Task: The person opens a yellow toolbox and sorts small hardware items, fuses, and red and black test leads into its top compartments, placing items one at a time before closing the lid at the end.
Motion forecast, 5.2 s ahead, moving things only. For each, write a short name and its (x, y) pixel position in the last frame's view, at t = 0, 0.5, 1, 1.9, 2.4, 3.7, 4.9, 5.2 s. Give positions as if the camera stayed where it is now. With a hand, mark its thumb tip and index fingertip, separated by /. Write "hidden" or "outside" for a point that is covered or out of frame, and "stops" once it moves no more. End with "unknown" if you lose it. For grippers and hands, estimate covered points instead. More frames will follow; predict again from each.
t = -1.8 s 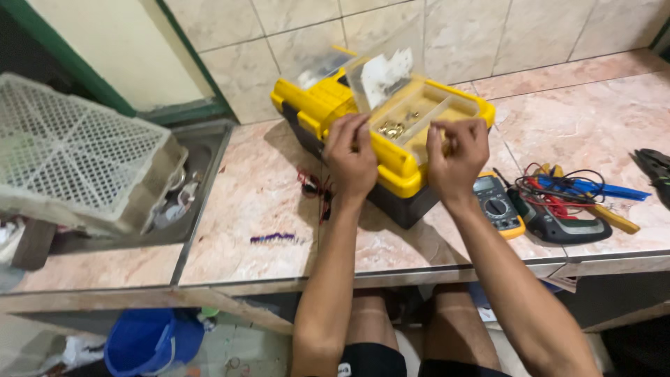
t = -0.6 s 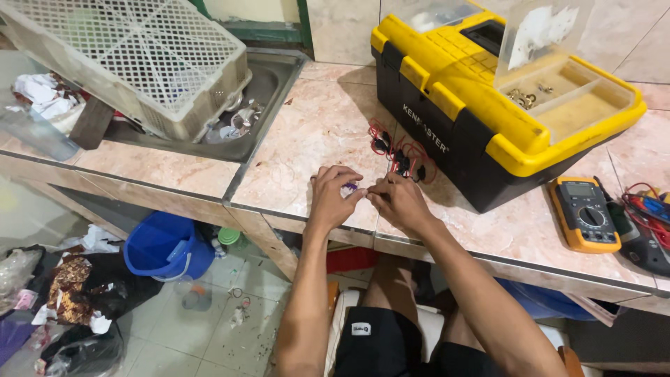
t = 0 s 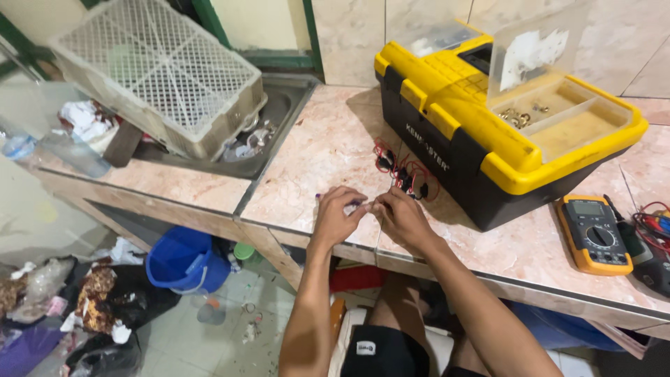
small silver screw: (371, 205) (373, 206) (373, 207) (373, 210) (377, 208) (553, 102) hidden hidden
left hand: (368, 208)/(364, 200) (369, 208)/(367, 205) (371, 208)/(369, 205) (370, 211)/(369, 207) (371, 211)/(370, 205) (552, 88)/(571, 73) (422, 142)/(429, 134) (349, 183)/(354, 175)
right hand: (375, 207)/(377, 206) (378, 206)/(381, 203) (378, 210)/(378, 204) (379, 214)/(379, 210) (382, 210)/(381, 205) (550, 107)/(557, 102) (559, 173)/(561, 179) (396, 213)/(399, 205)

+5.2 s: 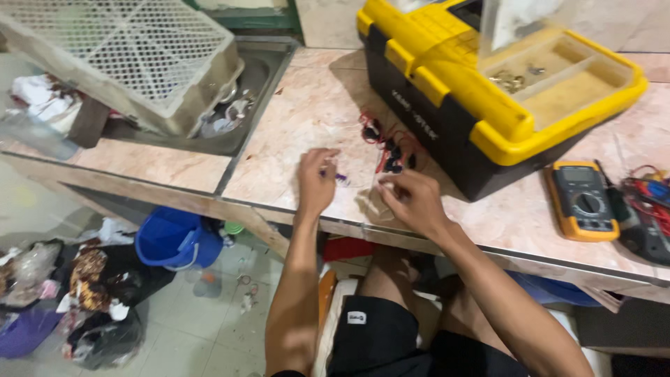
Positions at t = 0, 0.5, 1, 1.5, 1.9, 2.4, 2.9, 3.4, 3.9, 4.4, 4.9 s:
small silver screw: hidden (344, 182) (353, 173) (363, 174) (361, 176) (362, 177) (362, 177) (361, 177) (358, 180) (383, 172) (559, 69)
left hand: (333, 158)/(337, 149) (340, 170)/(349, 161) (349, 172)/(350, 164) (358, 176)/(357, 171) (357, 179)/(355, 176) (358, 180)/(356, 175) (356, 178)/(356, 175) (357, 181)/(356, 172) (356, 181)/(354, 176) (377, 173)/(378, 166) (539, 77)/(548, 61)
right hand: (383, 188)/(386, 179) (349, 186)/(355, 178) (361, 177)/(363, 175) (365, 174)/(364, 175) (365, 178)/(364, 175) (365, 177)/(366, 176) (365, 174)/(369, 178) (365, 175)/(368, 177) (362, 181)/(364, 179) (386, 174)/(387, 170) (558, 73)/(565, 69)

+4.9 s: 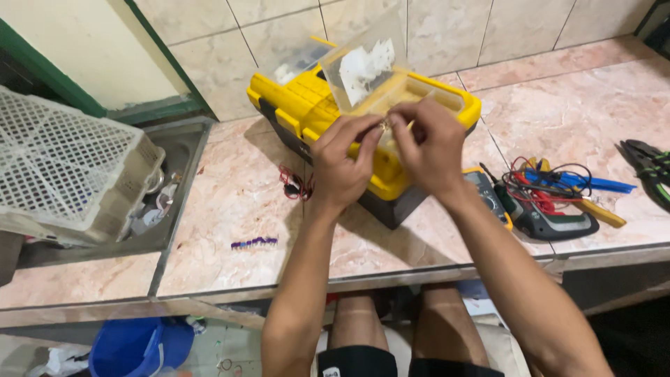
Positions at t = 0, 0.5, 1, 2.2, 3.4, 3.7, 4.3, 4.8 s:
small silver screw: (384, 121) (394, 106) (396, 112) hidden hidden hidden hidden hidden
small silver screw: hidden hidden hidden (271, 249) (278, 236) stops
left hand: (374, 130)/(374, 117) (371, 107)/(383, 91) (368, 105)/(382, 88) (257, 237)/(260, 229) (272, 237)/(272, 237) stops
right hand: (393, 119)/(397, 115) (397, 105)/(401, 102) (402, 102)/(406, 98) (274, 250)/(281, 239) (289, 240)/(286, 227) (282, 244)/(281, 237) stops

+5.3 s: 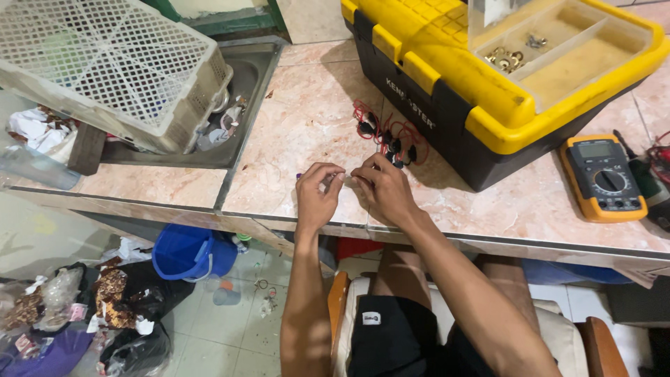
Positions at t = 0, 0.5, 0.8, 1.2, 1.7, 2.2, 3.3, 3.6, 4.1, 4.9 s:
yellow and black toolbox: (487, 73) (487, 73) (487, 73) (487, 73) (487, 73) (487, 73) (508, 93) (483, 92) (488, 83) (488, 83)
small silver screw: (348, 176) (374, 181) (484, 143) (559, 36) (546, 37) hidden hidden hidden hidden hidden
left hand: (341, 175)/(340, 171) (368, 178)/(367, 175) (476, 143)/(475, 138) (556, 36)/(559, 22) (535, 34)/(556, 19) (502, 63)/(535, 45) (451, 63)/(460, 65) (423, 62)/(430, 64) (321, 153)/(319, 143) (341, 177)/(342, 169)
right hand: (356, 181)/(354, 174) (381, 186)/(381, 178) (489, 152)/(497, 141) (562, 40)/(568, 33) (558, 34)/(564, 30) (574, 30)/(574, 35) (528, 86)/(533, 83) (466, 111)/(471, 108) (345, 194)/(344, 184) (349, 184)/(353, 177)

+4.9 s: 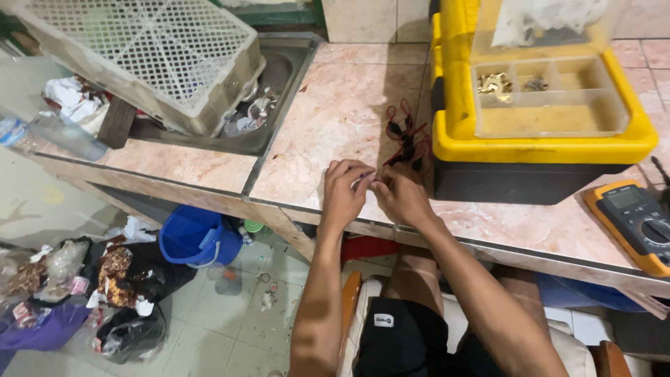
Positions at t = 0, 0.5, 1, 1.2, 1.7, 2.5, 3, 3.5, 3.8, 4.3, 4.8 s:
small purple fuse: (374, 178) (377, 178) (374, 179) (376, 176) (438, 178) (568, 84) stops
small purple fuse: (364, 174) (364, 174) (364, 174) (364, 174) (364, 174) (364, 174) (364, 174) (364, 174) (364, 173) (377, 166) (376, 171)
left hand: (369, 176)/(371, 168) (371, 181)/(373, 172) (372, 186)/(372, 175) (372, 182)/(373, 172) (432, 183)/(432, 173) (562, 58)/(585, 55) (473, 40)/(490, 24) (350, 156)/(354, 149) (356, 158)/(361, 152) (375, 171)/(377, 160) (372, 172)/(373, 170)
right hand: (374, 184)/(378, 178) (378, 179)/(380, 174) (378, 181)/(379, 177) (379, 180)/(380, 174) (440, 191)/(446, 179) (574, 83)/(580, 74) (598, 82)/(613, 69) (370, 175)/(374, 171) (367, 178)/(368, 175) (382, 168)/(387, 171) (378, 176)/(382, 173)

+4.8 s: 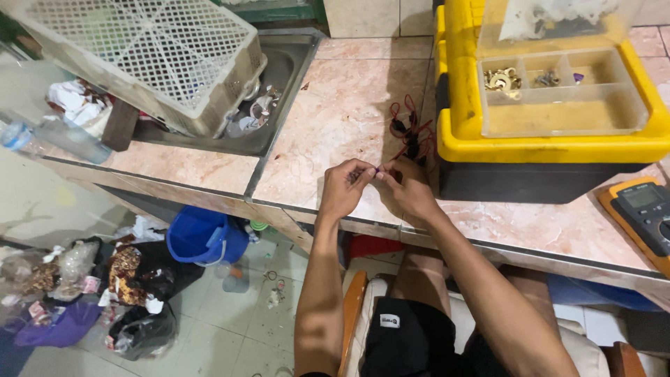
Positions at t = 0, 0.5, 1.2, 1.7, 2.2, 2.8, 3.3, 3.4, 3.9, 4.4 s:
small purple fuse: (377, 171) (373, 171) (371, 172) (390, 181) (576, 106) (597, 73) (600, 78) stops
left hand: (373, 171)/(373, 169) (371, 174)/(371, 172) (370, 175)/(369, 171) (387, 184)/(389, 174) (561, 113)/(572, 98) (585, 70)/(594, 59) (476, 71)/(478, 58) (391, 98)/(387, 93) (347, 162)/(351, 148) (360, 171)/(364, 160)
right hand: (379, 175)/(383, 171) (377, 175)/(382, 173) (376, 176)/(379, 172) (393, 188)/(394, 181) (571, 118)/(580, 108) (604, 79)/(598, 71) (519, 137)/(522, 119) (427, 180)/(422, 169) (364, 179)/(366, 167) (372, 176)/(375, 173)

